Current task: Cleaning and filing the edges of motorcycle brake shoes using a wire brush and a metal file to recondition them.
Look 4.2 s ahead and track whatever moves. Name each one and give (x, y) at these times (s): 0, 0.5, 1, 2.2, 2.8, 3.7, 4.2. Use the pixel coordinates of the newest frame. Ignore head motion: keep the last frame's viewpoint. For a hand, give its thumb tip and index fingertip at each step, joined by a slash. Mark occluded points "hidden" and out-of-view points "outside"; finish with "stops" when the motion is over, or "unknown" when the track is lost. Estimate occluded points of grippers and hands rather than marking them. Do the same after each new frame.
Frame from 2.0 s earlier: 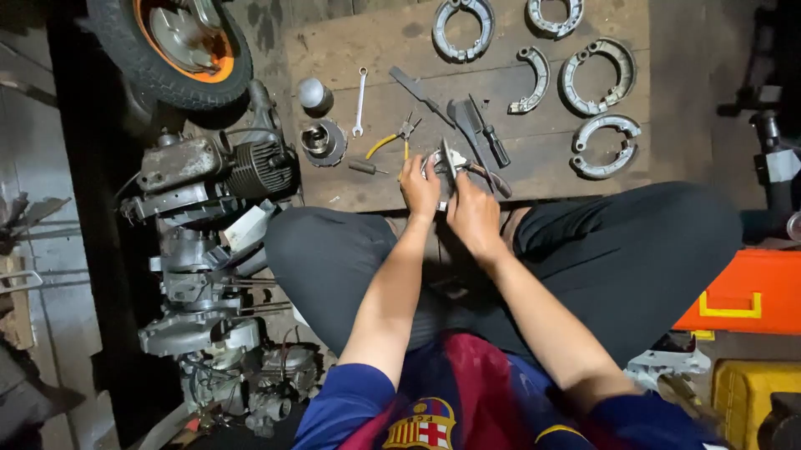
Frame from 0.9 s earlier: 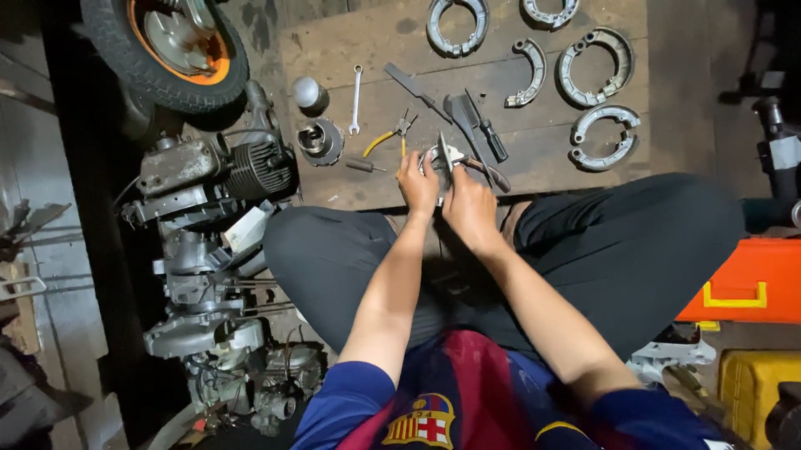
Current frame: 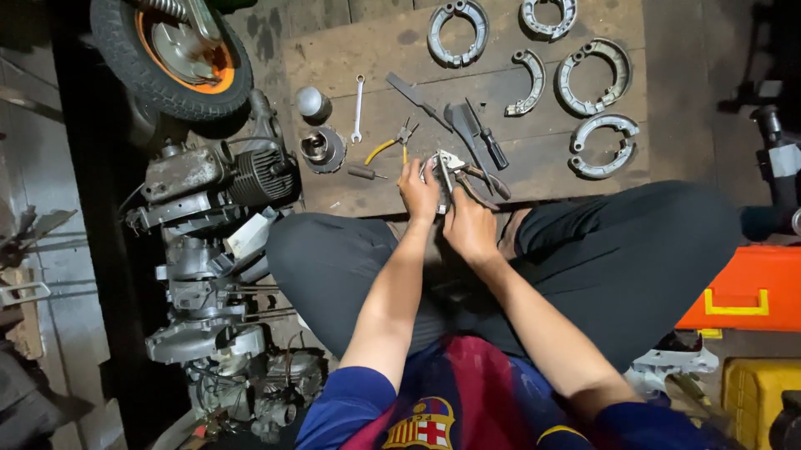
wire brush with red handle: (448, 188) (453, 171) (460, 167) (455, 167) (453, 172) stops
right hand: (455, 209)/(457, 201) (459, 191)/(460, 178) (464, 187)/(466, 177) (461, 187)/(461, 176) (459, 191)/(460, 179) (459, 199)/(459, 186) (459, 198)/(460, 190)

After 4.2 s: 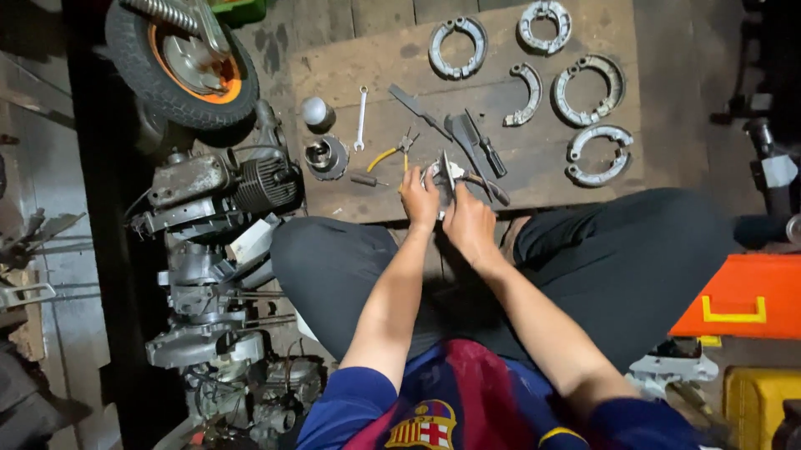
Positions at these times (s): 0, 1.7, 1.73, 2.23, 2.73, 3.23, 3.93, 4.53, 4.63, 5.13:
wire brush with red handle: (452, 184) (450, 185) (450, 182) (531, 163) (601, 99) (559, 126) (553, 136) stops
curved metal brake shoe: (427, 177) (427, 178) (427, 176) (426, 165) (406, 130) (389, 136) (392, 139) (400, 149) (401, 154) (438, 162)
left hand: (432, 169)/(423, 168) (433, 169)/(425, 171) (433, 169)/(424, 171) (438, 147)/(430, 149) (430, 116)/(420, 102) (411, 113)/(401, 105) (392, 115)/(401, 106) (386, 112)/(403, 113) (399, 115)/(406, 119) (404, 120)/(460, 122)
right hand: (457, 204)/(458, 197) (454, 204)/(455, 195) (456, 205)/(457, 196) (531, 166)/(537, 155) (593, 112)/(605, 96) (557, 130)/(563, 115) (554, 139)/(557, 125) stops

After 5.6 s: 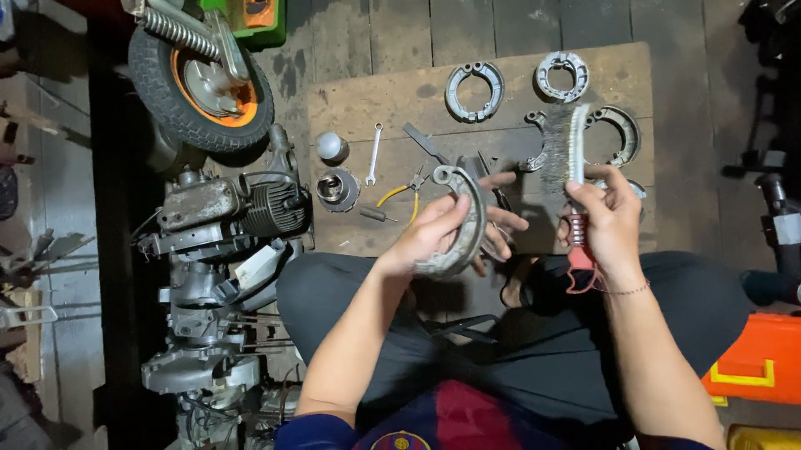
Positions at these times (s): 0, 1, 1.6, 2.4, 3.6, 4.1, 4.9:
wire brush with red handle: (576, 188) (588, 189) (580, 188) (534, 180) (515, 172) (535, 145) (527, 156)
curved metal brake shoe: (473, 222) (464, 213) (463, 201) (435, 189) (435, 187) (421, 179) (433, 185)
left hand: (469, 193)/(505, 174) (480, 229)/(446, 228) (469, 221)/(449, 189) (421, 189)/(423, 184) (422, 175)/(420, 180) (408, 172)/(409, 175) (418, 170)/(421, 174)
right hand: (580, 185)/(585, 174) (588, 183)/(595, 175) (579, 185)/(585, 178) (546, 186)/(535, 167) (518, 172)/(516, 169) (546, 145)/(546, 143) (531, 159)/(526, 154)

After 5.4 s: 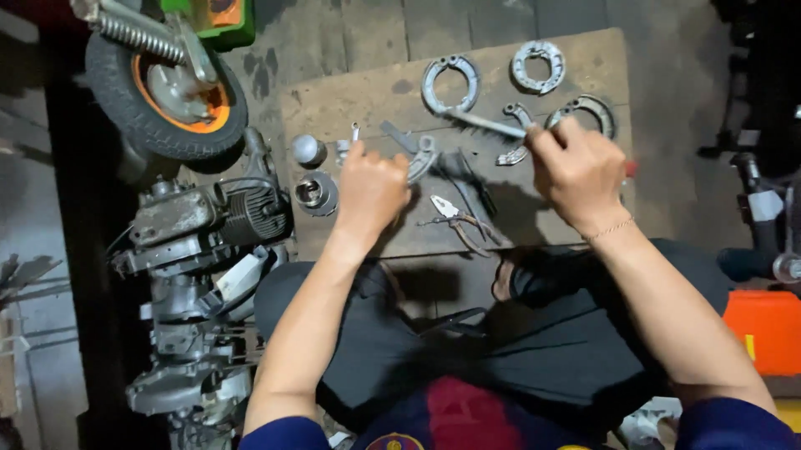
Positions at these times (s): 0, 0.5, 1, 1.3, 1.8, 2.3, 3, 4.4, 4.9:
wire brush with red handle: (524, 135) (521, 140) (507, 156) (502, 160) (512, 137) (524, 130) (522, 125) (522, 122) (500, 148)
curved metal brake shoe: (409, 174) (413, 174) (421, 178) (423, 184) (409, 165) (412, 163) (415, 162) (397, 163) (416, 169)
right hand: (538, 129)/(536, 132) (533, 142)/(519, 141) (527, 150)/(515, 150) (519, 151)/(509, 151) (530, 135)/(522, 138) (523, 135)/(527, 141) (519, 136)/(520, 131) (534, 145)/(514, 122) (526, 153)/(505, 133)

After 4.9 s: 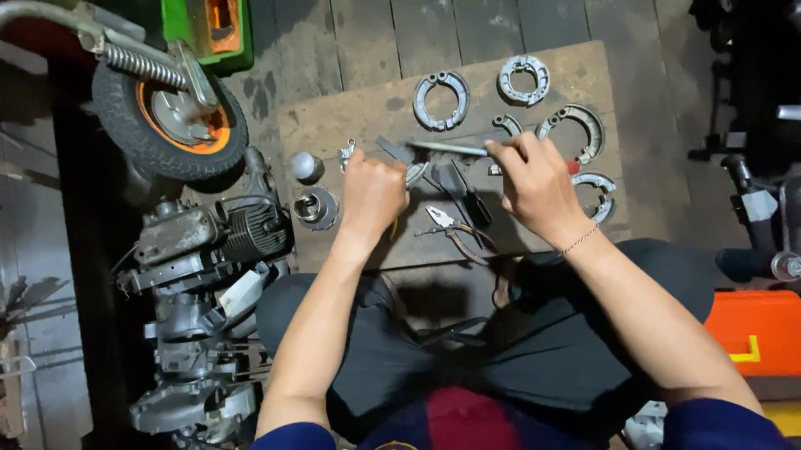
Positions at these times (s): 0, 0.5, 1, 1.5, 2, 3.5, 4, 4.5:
wire brush with red handle: (488, 153) (507, 131) (502, 144) (513, 123) (503, 131) (496, 144) (521, 130) (505, 136)
right hand: (513, 157)/(491, 138) (526, 134)/(503, 123) (525, 154)/(501, 133) (532, 129)/(511, 119) (522, 140)/(498, 127) (523, 146)/(492, 132) (533, 136)/(512, 126) (523, 136)/(502, 126)

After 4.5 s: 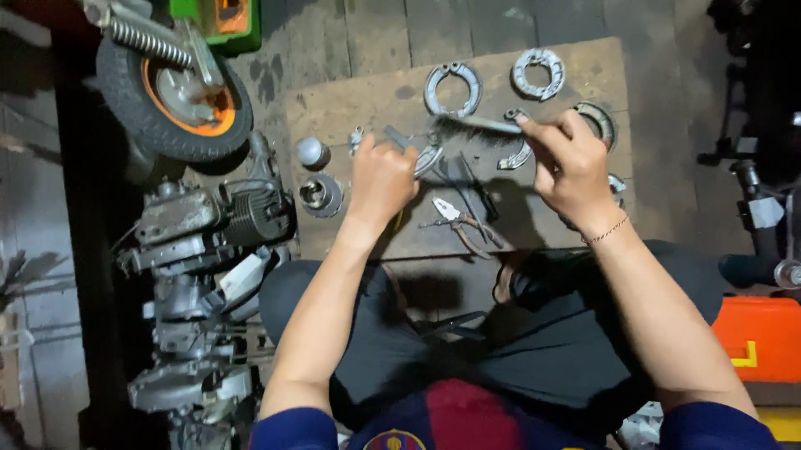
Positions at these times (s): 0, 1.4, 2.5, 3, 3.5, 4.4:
wire brush with red handle: (521, 130) (534, 117) (525, 133) (539, 127) (521, 140) (530, 131)
right hand: (539, 131)/(517, 120) (549, 133)/(525, 117) (535, 124)/(526, 122) (542, 131)/(534, 123) (536, 135)/(521, 128) (539, 138)/(525, 129)

